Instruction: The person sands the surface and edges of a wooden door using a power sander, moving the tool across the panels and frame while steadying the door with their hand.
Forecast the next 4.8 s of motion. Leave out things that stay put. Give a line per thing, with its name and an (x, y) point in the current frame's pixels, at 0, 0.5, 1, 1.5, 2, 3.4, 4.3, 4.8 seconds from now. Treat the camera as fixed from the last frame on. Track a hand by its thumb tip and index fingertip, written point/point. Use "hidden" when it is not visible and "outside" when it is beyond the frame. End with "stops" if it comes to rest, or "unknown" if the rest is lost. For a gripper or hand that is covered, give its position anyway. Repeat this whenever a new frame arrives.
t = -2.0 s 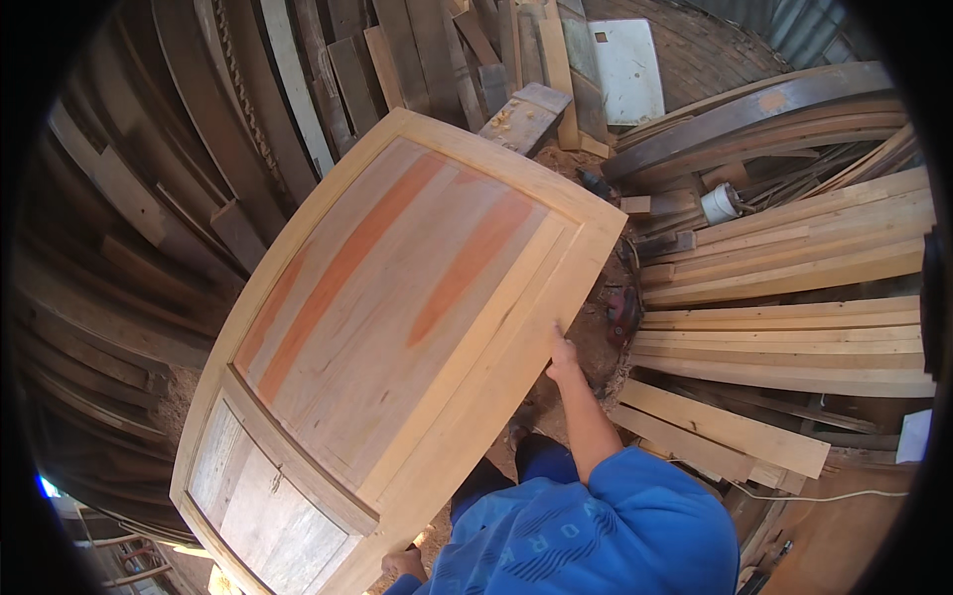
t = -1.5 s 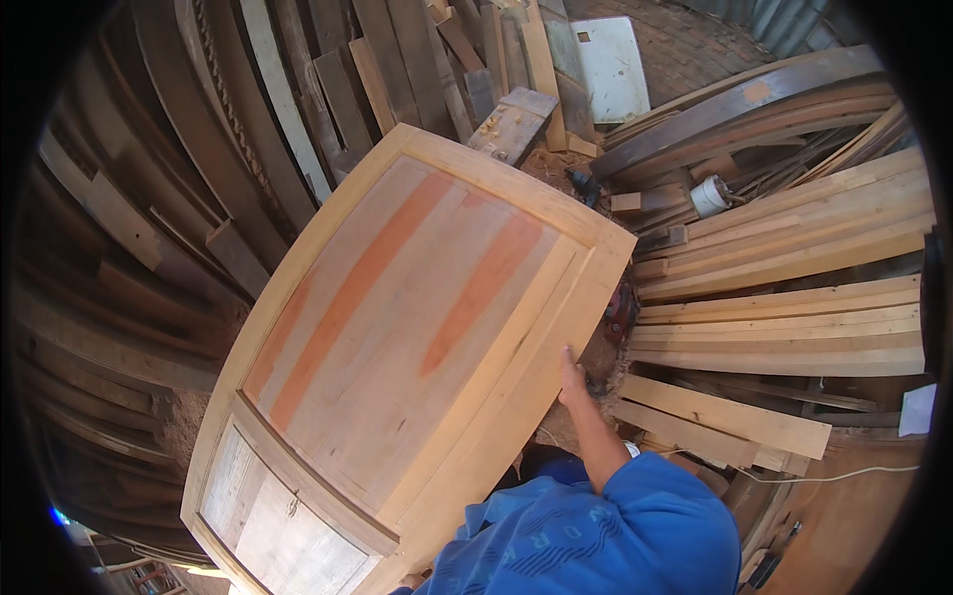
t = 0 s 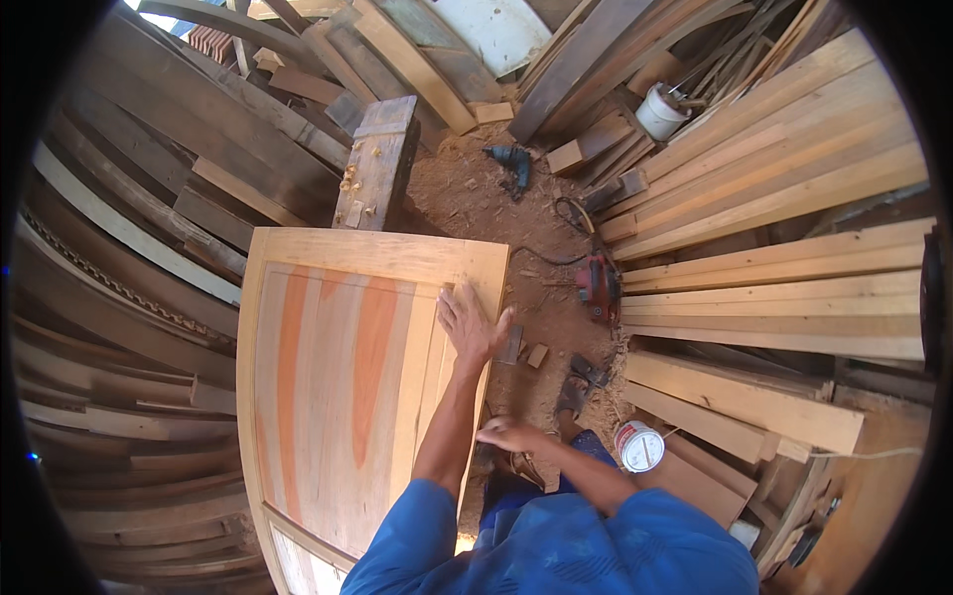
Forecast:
red electric planer: (600, 286) (600, 286) (600, 286) (600, 286) (598, 282) (572, 375) (575, 207) (521, 170)
left hand: (507, 312)/(462, 281) (492, 315)/(446, 285) (488, 319)/(433, 289) (471, 334)/(414, 310) (490, 313)/(438, 284) (510, 301)/(466, 284) (514, 300)/(473, 285) (509, 291)/(472, 277)
right hand: (478, 432)/(484, 437) (602, 427)/(606, 428) (584, 440)/(582, 447) (592, 427)/(588, 431) (617, 286)/(616, 273) (574, 356)/(576, 354) (566, 193)/(560, 191) (518, 162)/(508, 159)

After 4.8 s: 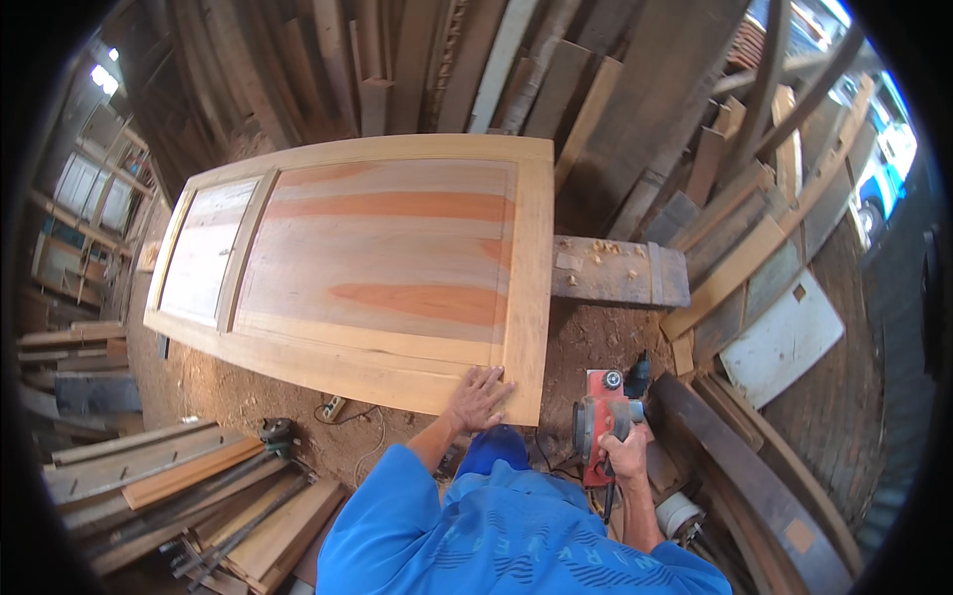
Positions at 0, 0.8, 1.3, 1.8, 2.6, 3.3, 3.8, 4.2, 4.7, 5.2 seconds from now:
red electric planer: (605, 425) (508, 343) (544, 370) (553, 417) (473, 423) (464, 430) (488, 415) (489, 416) (484, 408) (498, 409)
left hand: (501, 414)/(513, 382) (524, 406)/(517, 374) (594, 427)/(576, 426) (506, 439)/(520, 416) (521, 442)/(531, 420) (512, 457)/(526, 435) (504, 436)/(516, 413) (492, 448)/(504, 422) (499, 446)/(510, 423) (501, 446)/(515, 426)
right hand: (604, 436)/(609, 425) (526, 336)/(529, 328) (560, 363)/(559, 364) (589, 418)/(580, 405) (477, 408)/(484, 402) (472, 421)/(470, 409) (508, 403)/(502, 392) (512, 418)/(505, 403) (493, 402)/(488, 389) (518, 406)/(511, 393)

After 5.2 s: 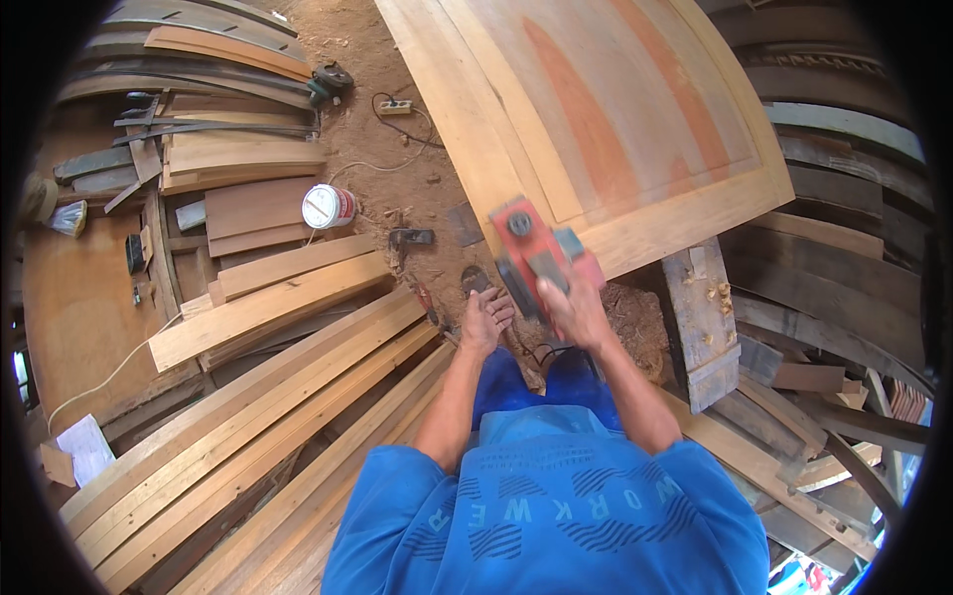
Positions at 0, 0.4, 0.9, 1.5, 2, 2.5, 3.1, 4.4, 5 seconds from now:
red electric planer: (538, 263) (547, 170) (554, 289) (477, 197) (528, 318) (506, 214) (587, 258) (533, 335) (586, 209)
left hand: (469, 287)/(497, 288) (561, 280)/(499, 253) (512, 330)/(490, 312) (557, 384)/(559, 378) (496, 351)/(493, 346) (509, 305)/(492, 290) (549, 307)/(512, 270) (511, 364)/(502, 352) (557, 278)/(484, 251)
right hand: (539, 283)/(544, 266) (569, 156)/(556, 176) (554, 322)/(557, 305) (467, 190)/(479, 197) (537, 350)/(542, 315) (512, 215)/(514, 230) (595, 268)/(591, 274) (534, 368)/(543, 341) (602, 223)/(598, 235)

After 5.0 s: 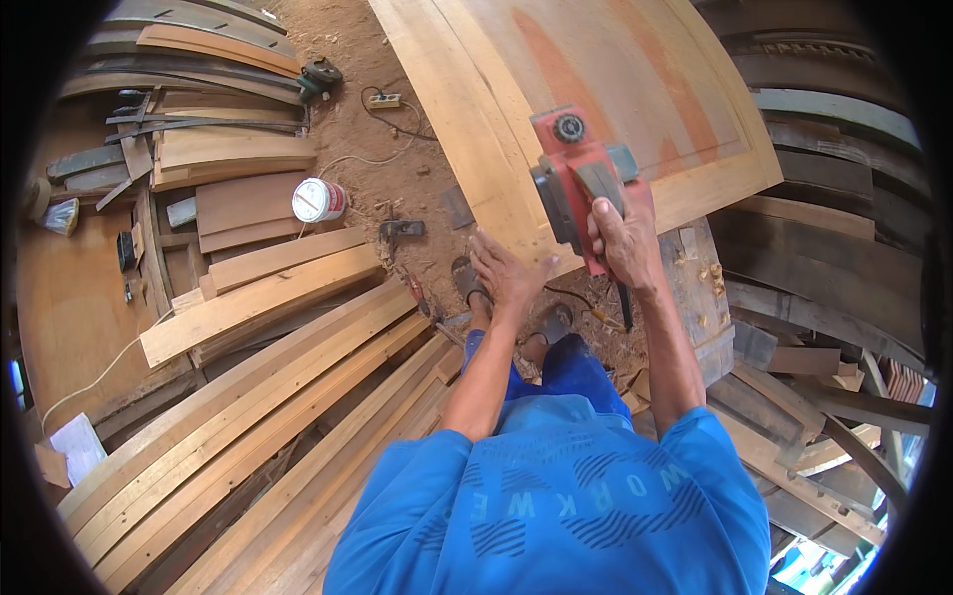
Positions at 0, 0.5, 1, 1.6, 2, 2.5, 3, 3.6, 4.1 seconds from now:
red electric planer: (579, 184) (563, 308) (495, 162) (541, 294) (516, 262) (471, 175) (429, 102) (493, 145) (546, 275)
left hand: (550, 260)/(478, 233) (439, 284)/(424, 283) (496, 313)/(487, 311) (563, 353)/(558, 331) (576, 384)/(581, 371) (480, 320)/(475, 318) (460, 272)/(455, 274) (468, 304)/(464, 298) (492, 353)/(492, 341)
right hand: (595, 197)/(592, 211) (571, 345)/(572, 314) (494, 151)/(501, 153) (547, 329)/(550, 307) (511, 292)/(526, 280) (460, 178)/(477, 187) (422, 89)/(438, 102) (497, 151)/(500, 157) (548, 313)/(557, 287)

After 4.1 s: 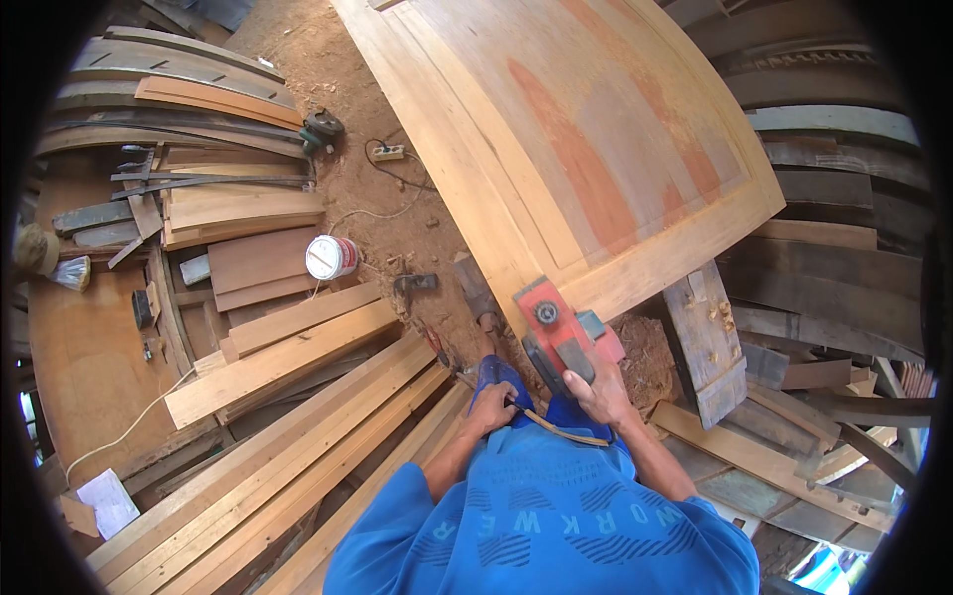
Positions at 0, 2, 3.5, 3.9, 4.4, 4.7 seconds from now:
red electric planer: (561, 341) (650, 371) (550, 357) (604, 324) (659, 286) (691, 268)
left hand: (514, 407)/(513, 395) (554, 322)/(576, 271) (572, 233)/(587, 205) (609, 214)/(617, 175) (606, 216)/(614, 177) (617, 216)/(616, 174)
right hand: (566, 378)/(572, 349) (677, 389)/(659, 380) (531, 370)/(518, 371) (596, 328)/(584, 330) (670, 283)/(655, 289) (706, 263)/(687, 270)

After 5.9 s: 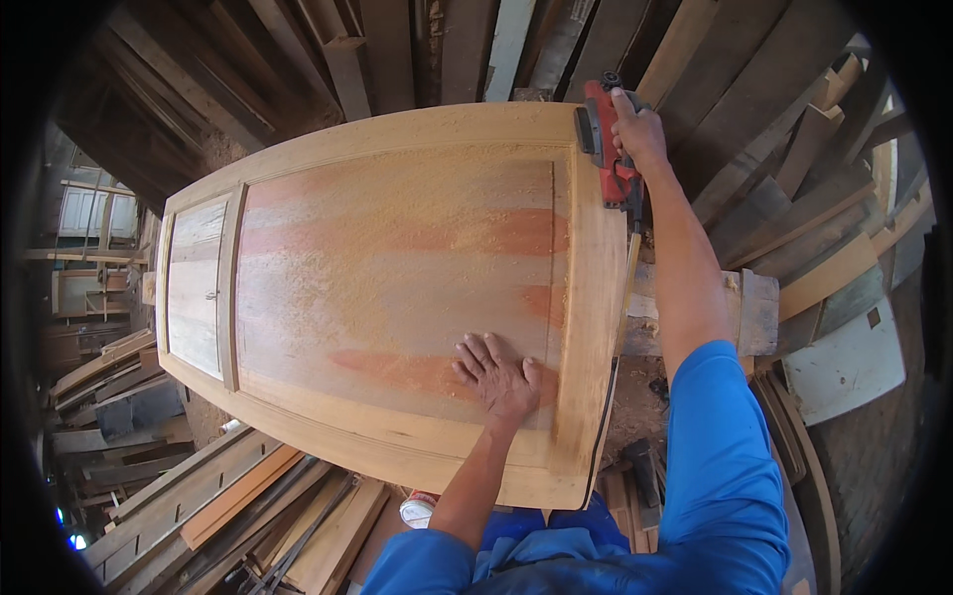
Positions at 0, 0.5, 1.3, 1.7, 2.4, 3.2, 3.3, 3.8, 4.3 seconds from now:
red electric planer: (609, 141) (656, 367) (579, 498) (570, 467) (588, 326) (580, 158) (584, 144) (653, 345) (634, 525)
left hand: (526, 364)/(481, 339) (527, 353)/(482, 327) (497, 362)/(460, 332) (495, 365)/(461, 336) (501, 334)/(459, 312) (506, 347)/(460, 323) (507, 346)/(461, 322) (504, 338)/(459, 313) (524, 359)/(490, 319)
right hand: (611, 101)/(612, 124) (691, 356)/(670, 356) (573, 526)/(572, 519) (563, 492)/(568, 482) (592, 313)/(590, 328) (583, 118)/(586, 132) (583, 105)/(588, 123) (685, 333)/(670, 338) (665, 528)/(654, 522)

